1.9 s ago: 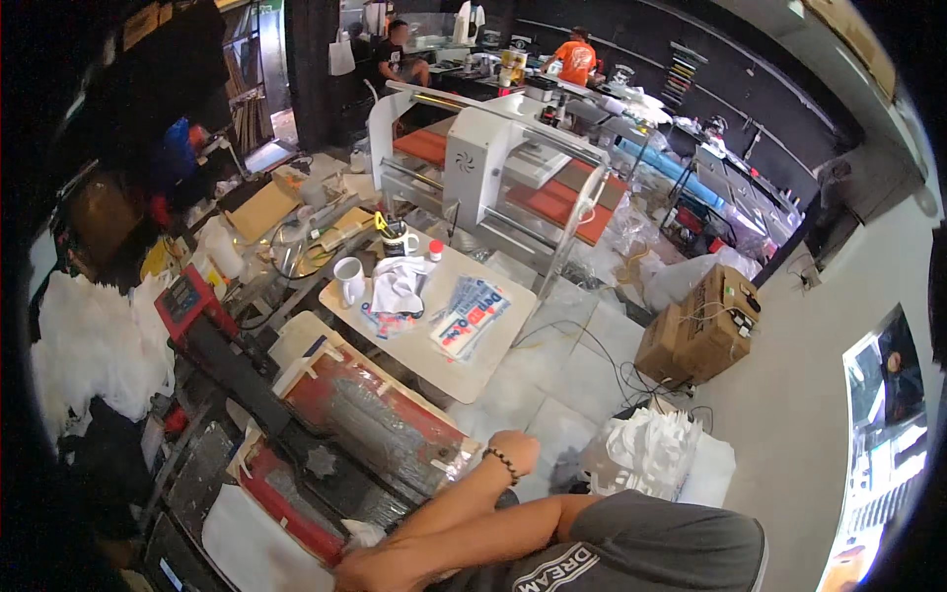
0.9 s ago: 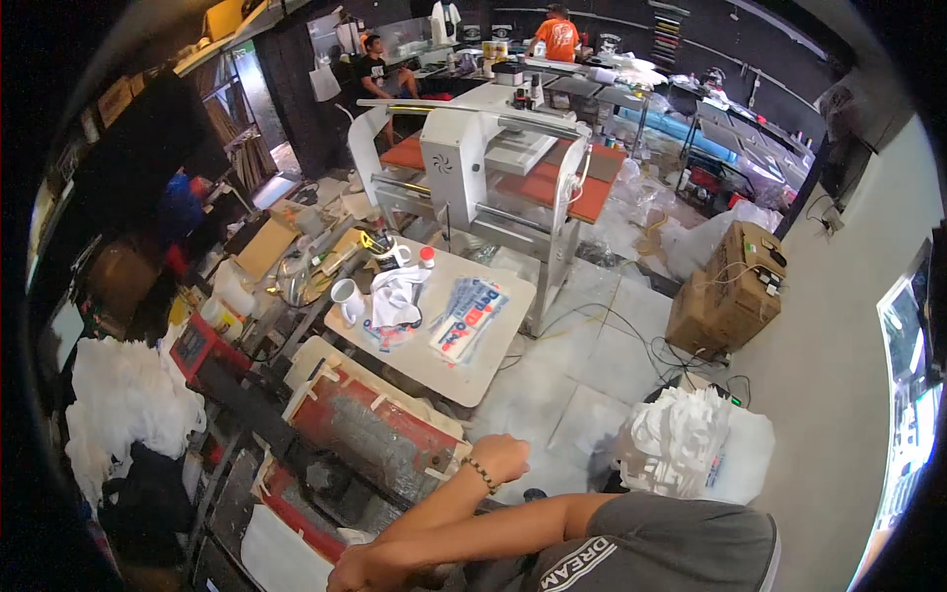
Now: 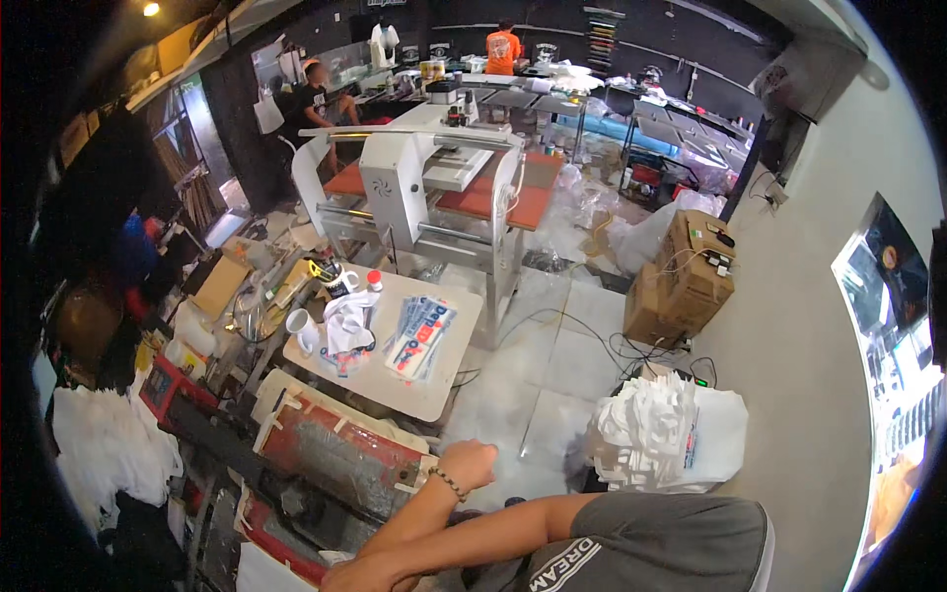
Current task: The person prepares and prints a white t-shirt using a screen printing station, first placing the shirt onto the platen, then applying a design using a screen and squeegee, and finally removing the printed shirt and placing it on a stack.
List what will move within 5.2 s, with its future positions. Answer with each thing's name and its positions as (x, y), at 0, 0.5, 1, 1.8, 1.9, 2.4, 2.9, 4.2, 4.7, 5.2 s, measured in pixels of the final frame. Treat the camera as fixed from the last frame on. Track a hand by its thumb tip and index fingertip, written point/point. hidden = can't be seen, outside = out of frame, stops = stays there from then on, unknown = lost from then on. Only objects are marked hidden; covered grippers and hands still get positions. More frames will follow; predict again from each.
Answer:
left hand: (491, 475)/(483, 462) (493, 446)/(497, 443) (485, 446)/(495, 439) (488, 445)/(490, 439) (487, 446)/(498, 432) (498, 455)/(509, 415) unknown

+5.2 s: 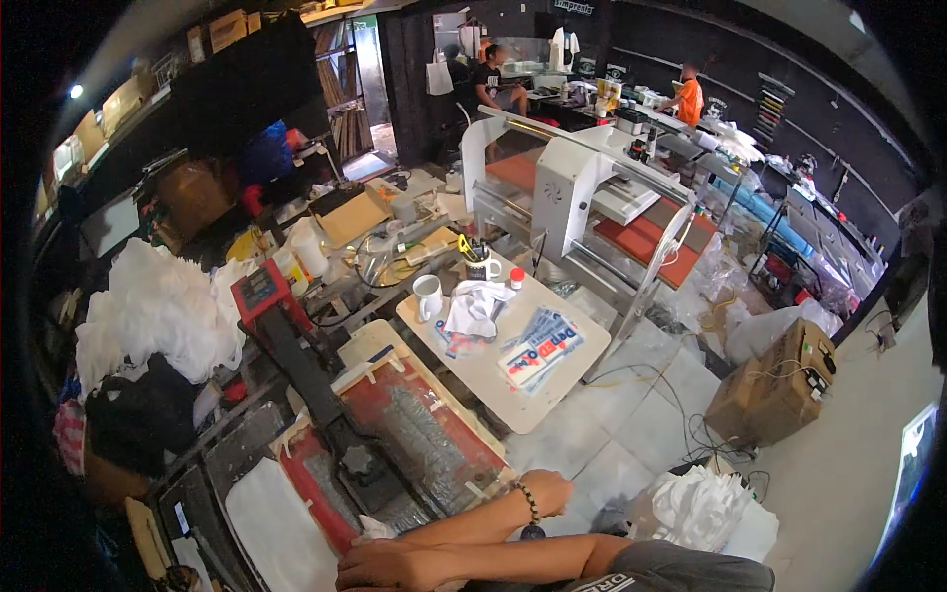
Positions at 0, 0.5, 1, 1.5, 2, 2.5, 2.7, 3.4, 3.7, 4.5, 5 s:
heat press lid with lever handle: (392, 441) (392, 441) (417, 458) (341, 472) (279, 438) (260, 406) (273, 390) (283, 350) stops
white tote bag with printed logo: hidden hidden hidden (441, 534) (398, 458) (389, 451) (394, 453) (397, 456) (390, 457) stops
left hand: (559, 512)/(555, 498) (429, 394)/(415, 369) (344, 422)/(305, 395) outside/(328, 585) (425, 456)/(402, 430) (420, 443)/(396, 419) (388, 463)/(361, 442) (407, 452)/(384, 426) (404, 444)/(384, 419) (418, 449)/(403, 425) (417, 449)/(403, 426)
right hand: outside (415, 591)/(425, 572) outside/(434, 566) unknown

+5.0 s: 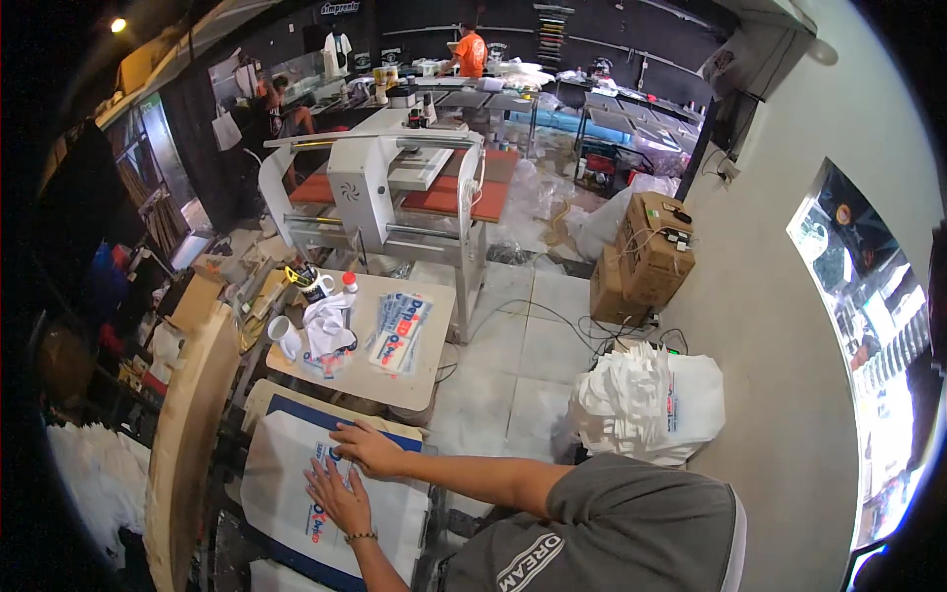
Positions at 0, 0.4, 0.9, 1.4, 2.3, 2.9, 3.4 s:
left hand: (350, 473)/(327, 461) (352, 472)/(328, 460) (352, 472)/(328, 460) (353, 473)/(328, 461) (354, 473)/(330, 462) (359, 464)/(336, 448) (368, 483)/(337, 468)

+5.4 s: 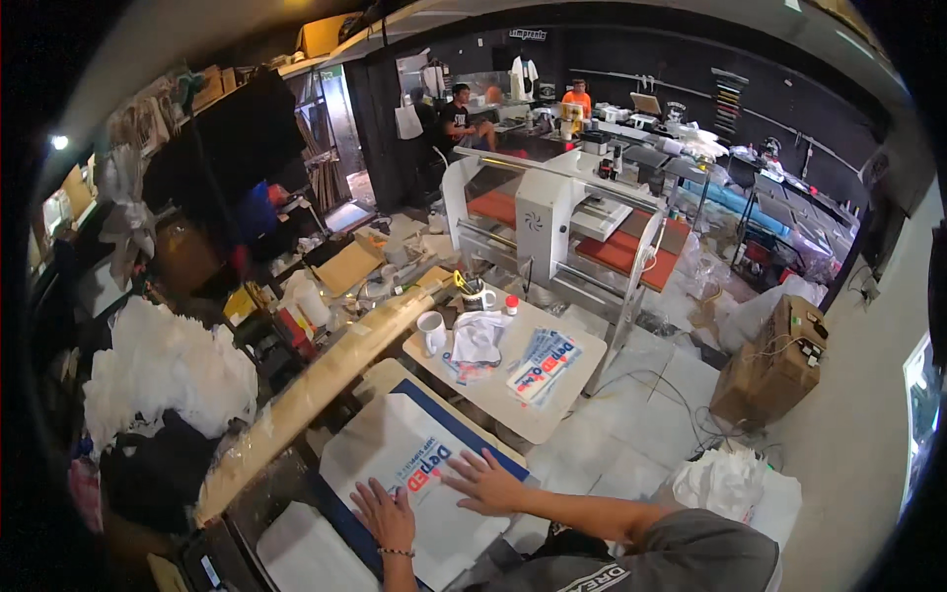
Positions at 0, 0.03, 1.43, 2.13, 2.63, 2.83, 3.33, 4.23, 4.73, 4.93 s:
left hand: (405, 498)/(374, 486) (412, 495)/(381, 482) (426, 523)/(399, 520) (426, 523)/(407, 522) stops
right hand: (460, 503)/(445, 476) (463, 502)/(448, 476) (456, 466)/(456, 434) (462, 457)/(456, 436) (462, 457)/(457, 435) (462, 458)/(456, 435) (460, 458)/(454, 436) (462, 457)/(456, 434) (455, 476)/(456, 435) (455, 480)/(455, 435)

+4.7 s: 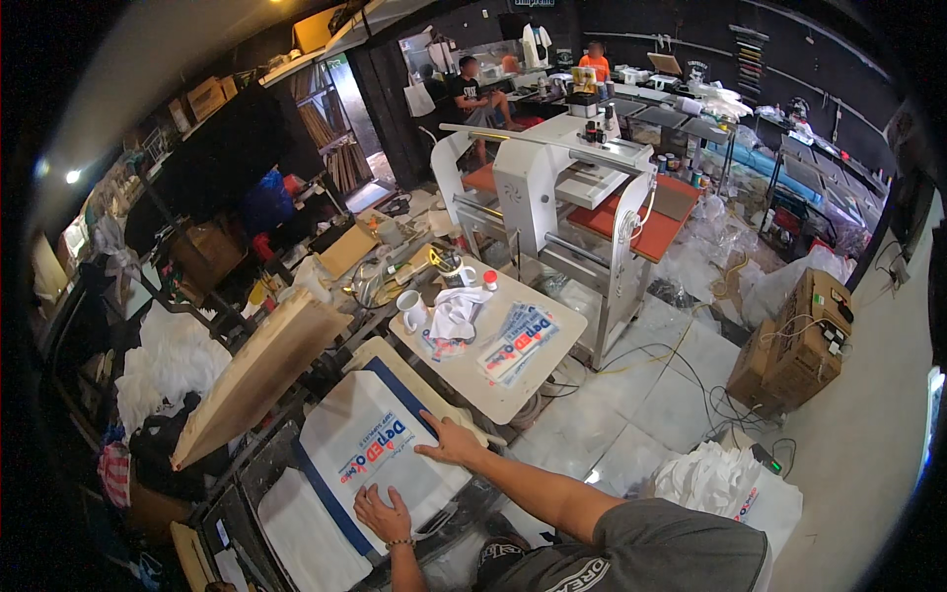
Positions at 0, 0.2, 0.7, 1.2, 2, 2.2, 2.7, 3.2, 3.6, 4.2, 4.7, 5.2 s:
clear transfer film: (376, 447) (376, 447) (376, 447) (376, 447) (376, 447) (376, 447) (376, 447) (376, 447) (378, 449) (370, 450) (376, 446) (495, 484)
left hand: (391, 491)/(374, 488) (390, 492)/(374, 489) (391, 491)/(373, 487) (432, 445)/(410, 431) (395, 468)/(363, 469) (426, 440)/(398, 433) (379, 455)/(349, 459) (381, 453)/(360, 445) (350, 470)/(338, 464) (378, 471)/(379, 470) (390, 467)/(387, 464) (534, 520)/(539, 508)
right hand: (416, 450)/(424, 410) (415, 453)/(423, 411) (417, 454)/(423, 410) (420, 438)/(422, 409) (422, 437)/(424, 409) (425, 433)/(425, 409) (431, 435)/(432, 414) (434, 434)/(432, 410) (436, 430)/(434, 407) (426, 443)/(433, 406) (425, 444)/(434, 407) (448, 389)/(455, 400)

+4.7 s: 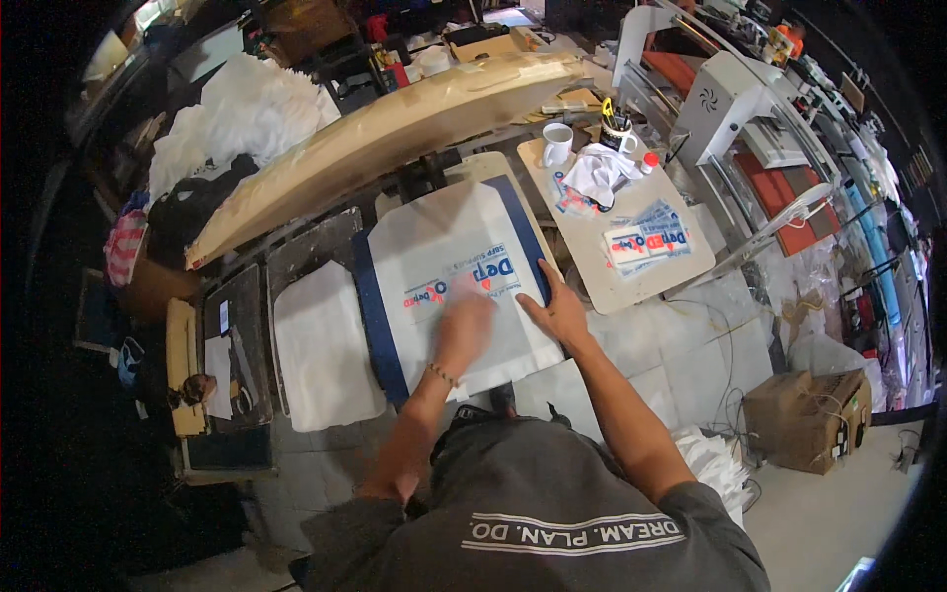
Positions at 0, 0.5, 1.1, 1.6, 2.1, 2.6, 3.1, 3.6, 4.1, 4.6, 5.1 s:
white tote bag with printed logo: (460, 289) (463, 291) (465, 292) (479, 316) (579, 352) (786, 533) (730, 535) (728, 508) stops
clear transfer film: (481, 284) (573, 377) hidden hidden hidden hidden hidden hidden hidden hidden hidden
left hand: (473, 309)/(470, 304) (585, 432)/(592, 420) (500, 371)/(520, 377) (457, 404)/(464, 405) (544, 422)/(550, 388) (708, 487)/(709, 479) (623, 473)/(629, 462) (600, 403)/(599, 394) (355, 345)/(346, 343) (359, 353)/(350, 363) (299, 346)/(293, 354)
right hand: (523, 299)/(549, 262) (576, 252)/(571, 265) (524, 304)/(535, 296) (521, 351)/(543, 325) (607, 349)/(602, 318) (715, 530)/(732, 539) (667, 536)/(665, 561) (711, 507)/(716, 507) (614, 365)/(620, 354) (486, 362)/(483, 331) (475, 361)/(472, 331)

